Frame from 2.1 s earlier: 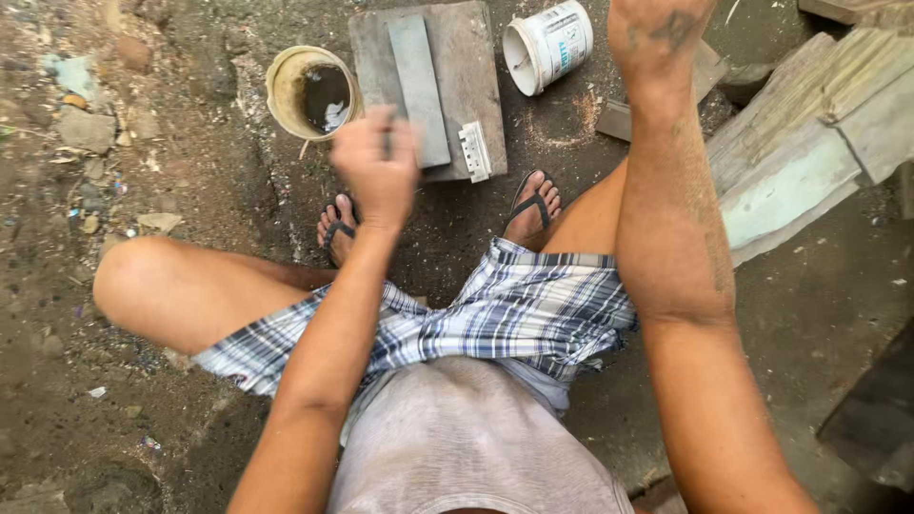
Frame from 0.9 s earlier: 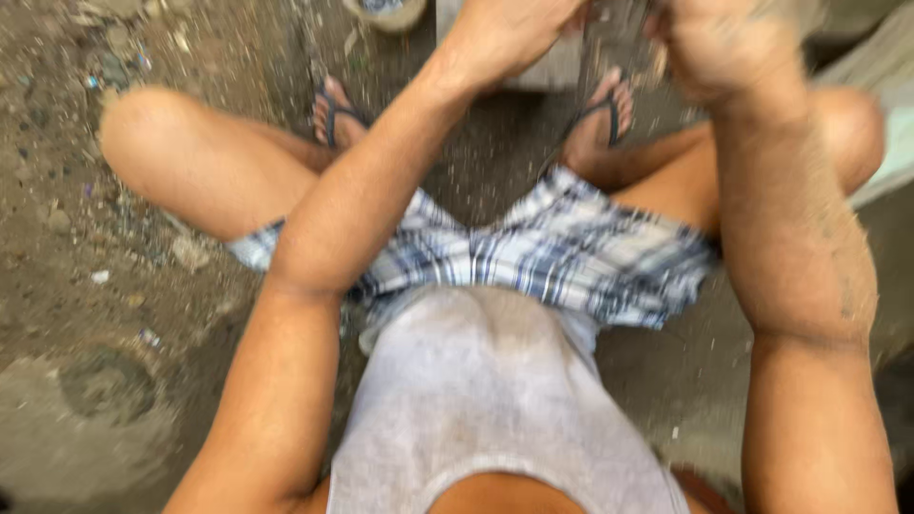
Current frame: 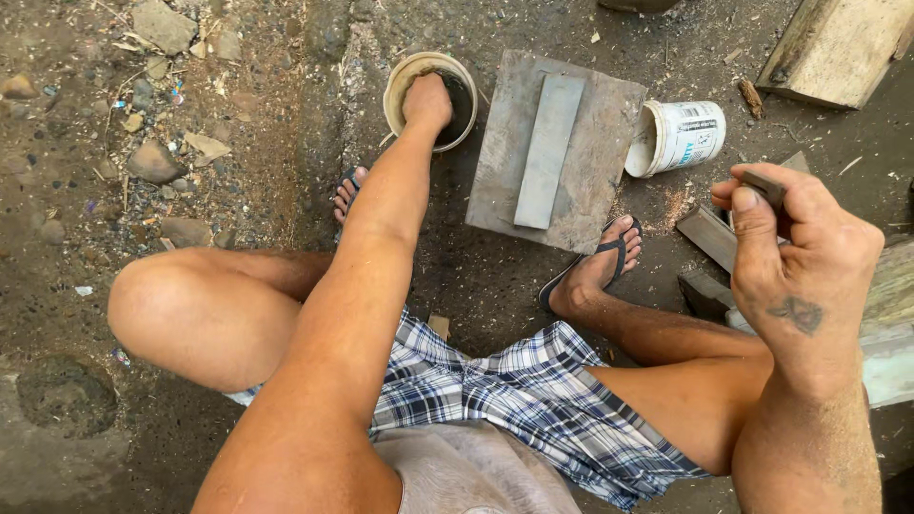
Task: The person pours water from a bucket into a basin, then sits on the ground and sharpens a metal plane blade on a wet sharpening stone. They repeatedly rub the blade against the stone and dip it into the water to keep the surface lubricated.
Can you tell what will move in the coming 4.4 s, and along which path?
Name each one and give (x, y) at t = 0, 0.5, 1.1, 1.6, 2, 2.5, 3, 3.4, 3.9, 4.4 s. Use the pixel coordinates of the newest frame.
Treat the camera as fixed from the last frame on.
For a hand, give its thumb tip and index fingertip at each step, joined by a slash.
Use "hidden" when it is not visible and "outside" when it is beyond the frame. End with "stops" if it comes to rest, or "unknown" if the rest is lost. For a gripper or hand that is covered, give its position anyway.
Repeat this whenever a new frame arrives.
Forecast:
grey rectangular sharpening stone: (548, 150) (548, 150) (548, 150) (548, 150) (549, 161) (417, 68) (424, 102) (418, 94) (412, 86) (458, 80)
slotted metal plane blade: (442, 92) (432, 85) (538, 194) (567, 197) (574, 204) stops
dark slotted metal plane blade: (763, 186) (802, 207) (814, 246) (840, 251) (847, 252) (847, 259) (813, 226) (808, 223) (798, 222) (790, 225)
left hand: (434, 95)/(431, 83) (456, 112)/(453, 110) (544, 208)/(521, 184) (569, 195)/(556, 180) (569, 131)/(526, 82) (441, 51)/(384, 14) (436, 106)/(394, 69) (433, 97)/(391, 60) (428, 87)/(375, 54) (476, 31)/outside
right hand: (752, 183)/(746, 167) (775, 193)/(768, 181) (788, 230)/(782, 216) (805, 235)/(805, 220) (811, 232)/(804, 217) (813, 238)/(806, 224) (780, 207)/(781, 189) (774, 205)/(776, 188) (766, 204)/(763, 185) (763, 217)/(763, 201)

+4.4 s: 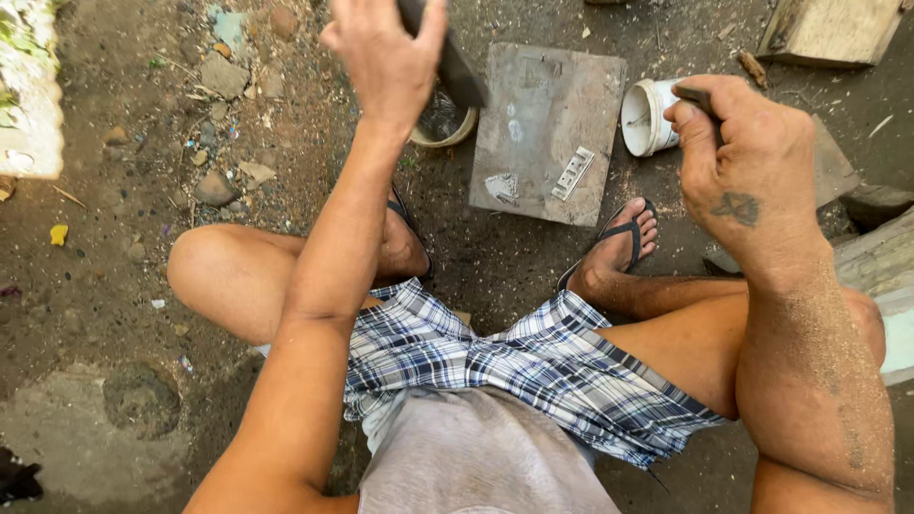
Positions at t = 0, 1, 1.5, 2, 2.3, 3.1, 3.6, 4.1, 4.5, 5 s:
grey rectangular sharpening stone: (447, 60) (525, 126) stops
slotted metal plane blade: (573, 173) (573, 173) (573, 173) (573, 173) (573, 173) (438, 64) (466, 114) (495, 165) (512, 171) (514, 174)
dark slotted metal plane blade: (693, 96) (729, 113) (671, 96) (640, 110) (668, 113) (589, 155) (580, 144) stops
left hand: (459, 18)/outside (513, 41)/(480, 38) (449, 103)/(440, 110) (504, 140)/(511, 143) (556, 170)/(547, 160) (481, 77)/(477, 65) (438, 106)/(441, 95) (495, 179)/(493, 142) (507, 189)/(502, 163) (513, 188)/(513, 160)
right hand: (688, 108)/(687, 94) (717, 116)/(711, 101) (671, 104)/(669, 88) (640, 121)/(637, 105) (662, 125)/(656, 105) (596, 135)/(608, 117) (657, 111)/(673, 78) (626, 140)/(634, 107) (651, 149)/(664, 115) (644, 142)/(657, 113)

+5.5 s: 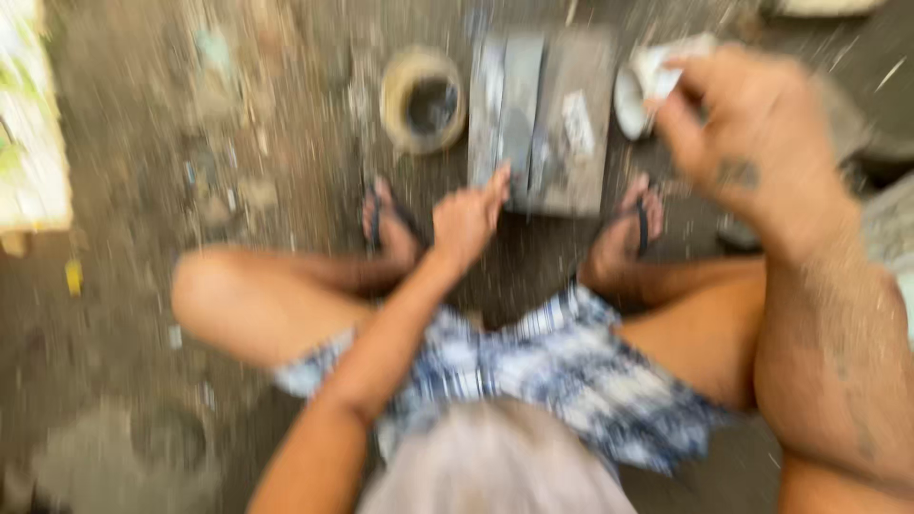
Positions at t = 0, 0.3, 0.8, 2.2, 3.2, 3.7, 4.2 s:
slotted metal plane blade: (513, 178) (513, 171) hidden hidden (519, 161) hidden hidden
left hand: (510, 174)/(514, 148) (509, 167)/(515, 139) (508, 175)/(514, 147) (510, 173)/(503, 167) (516, 169)/(516, 144) (517, 166)/(519, 141) (516, 152)/(525, 123)
right hand: (652, 106)/(656, 75) (657, 91)/(666, 63) (653, 130)/(660, 106) (681, 108)/(671, 99) (523, 67)/(569, 7) (522, 65)/(564, 32) (526, 65)/(568, 34)

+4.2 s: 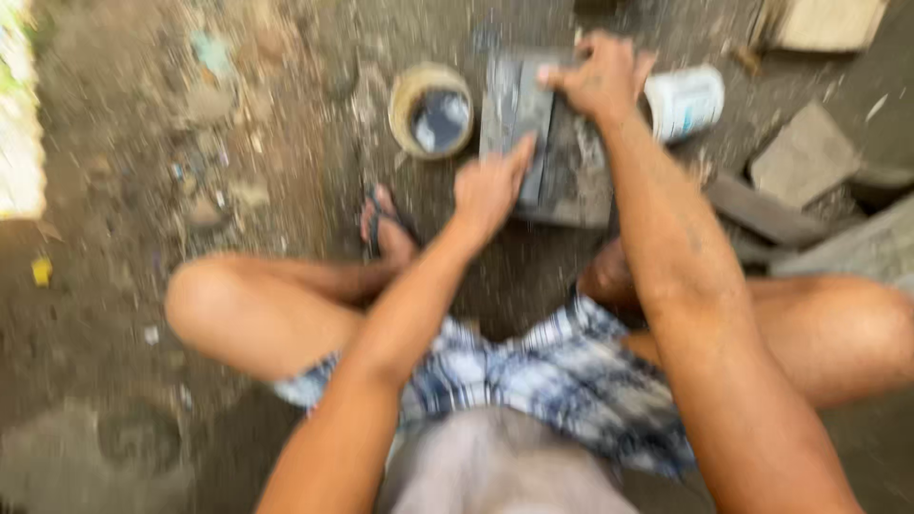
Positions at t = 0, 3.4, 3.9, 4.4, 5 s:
left hand: (524, 165)/(534, 136) (521, 171)/(534, 141) (526, 189)/(532, 163) (522, 179)/(526, 156) (428, 105)/(423, 101)

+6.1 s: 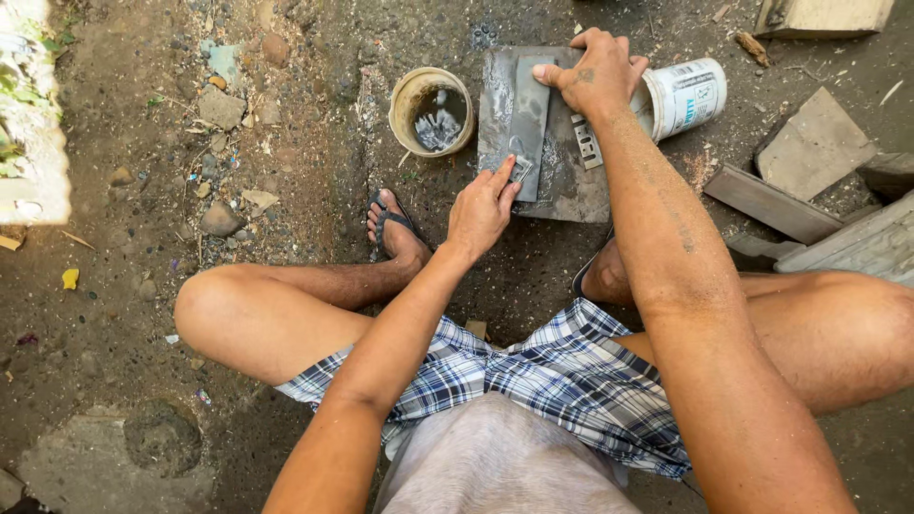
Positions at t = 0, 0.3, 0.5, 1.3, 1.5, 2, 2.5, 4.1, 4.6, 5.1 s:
slotted metal plane blade: (518, 168) (517, 174) (519, 184) (527, 164) (531, 148) (518, 184) hidden hidden (522, 191) (525, 174)
left hand: (515, 186)/(510, 156) (521, 191)/(519, 163) (520, 193)/(523, 164) (524, 176)/(528, 151) (520, 172)/(529, 145) (518, 178)/(525, 151) (523, 186)/(526, 162) (521, 173)/(527, 149) (520, 186)/(524, 163) (518, 186)/(524, 156)

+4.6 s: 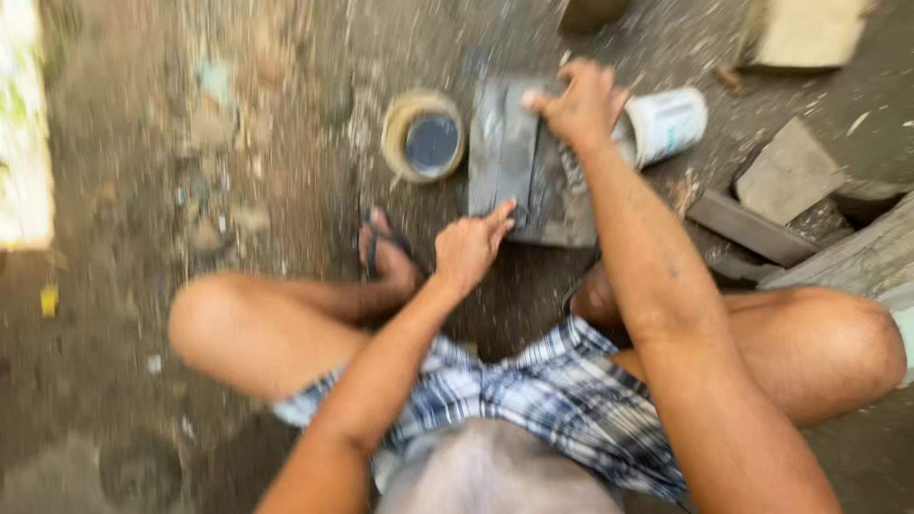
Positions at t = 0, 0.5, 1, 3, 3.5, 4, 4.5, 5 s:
slotted metal plane blade: (516, 214) (518, 197) (521, 179) hidden (507, 214) (514, 196) (522, 179) hidden

